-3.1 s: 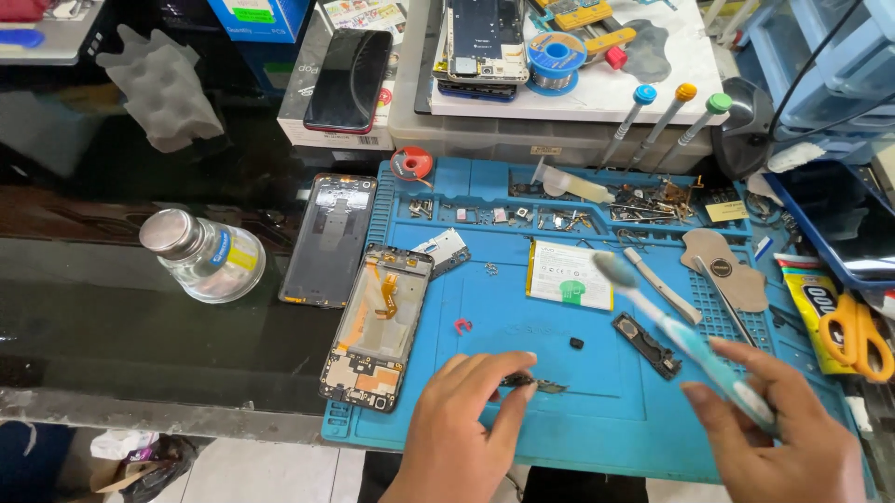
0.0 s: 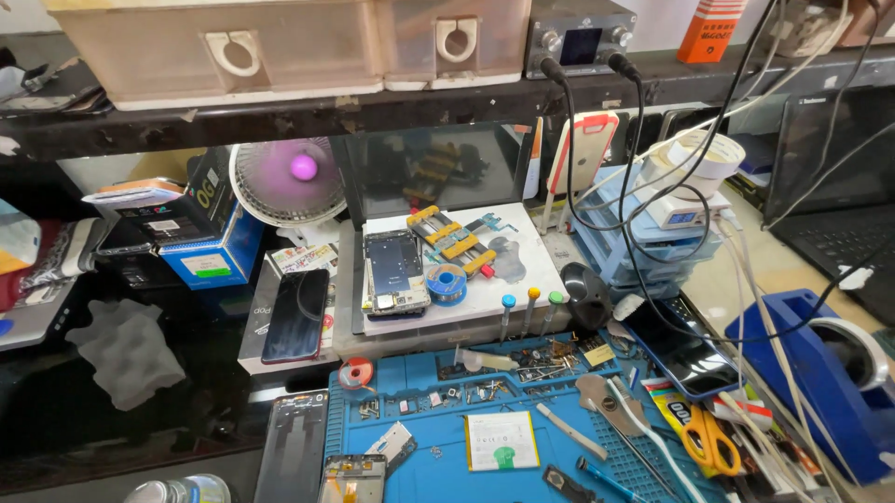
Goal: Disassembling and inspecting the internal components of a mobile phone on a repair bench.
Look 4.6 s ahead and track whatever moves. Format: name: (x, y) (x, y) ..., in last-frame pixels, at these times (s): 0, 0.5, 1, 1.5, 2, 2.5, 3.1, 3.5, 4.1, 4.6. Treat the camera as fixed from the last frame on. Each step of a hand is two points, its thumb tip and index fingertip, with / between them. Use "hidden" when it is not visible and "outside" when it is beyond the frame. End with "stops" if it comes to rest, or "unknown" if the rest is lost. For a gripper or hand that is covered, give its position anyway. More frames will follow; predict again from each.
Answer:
soldering iron with dark handle: hidden hidden (823, 278) outside outside outside outside outside outside outside

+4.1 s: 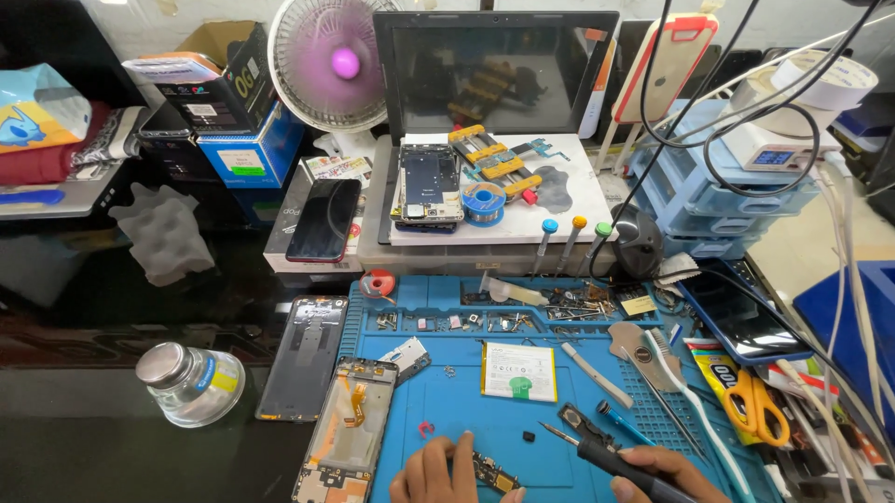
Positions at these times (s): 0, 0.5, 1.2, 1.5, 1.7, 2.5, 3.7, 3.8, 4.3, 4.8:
left hand: (527, 481)/(465, 438) (521, 478)/(474, 440) (497, 461)/(476, 435) (496, 461)/(474, 434) (495, 461)/(473, 431) (488, 456)/(476, 436) (485, 457)/(473, 437) (483, 457)/(472, 437) (476, 456)/(470, 439) (476, 456)/(471, 440)

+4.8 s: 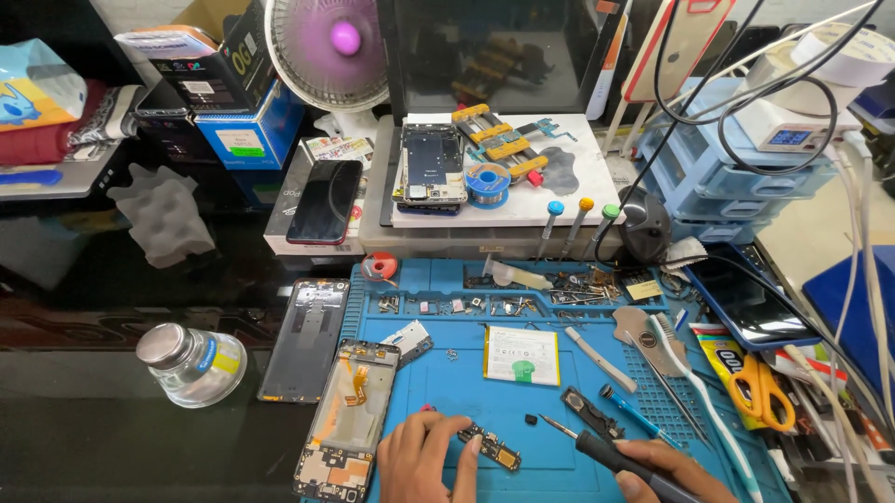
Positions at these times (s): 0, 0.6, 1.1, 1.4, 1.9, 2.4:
soldering iron with dark handle: (629, 467) (636, 502) (628, 500) (631, 502) (705, 482) (726, 415)
left hand: (475, 437)/(470, 422) (475, 446)/(471, 426) (501, 464)/(474, 421) (503, 465)/(474, 432) (503, 466)/(475, 449) (502, 454)/(474, 451)
right hand: (620, 476)/(616, 442) (616, 498)/(614, 470) (608, 499)/(606, 472) (614, 498)/(611, 471) (716, 463)/(684, 452) (730, 414)/(716, 388)

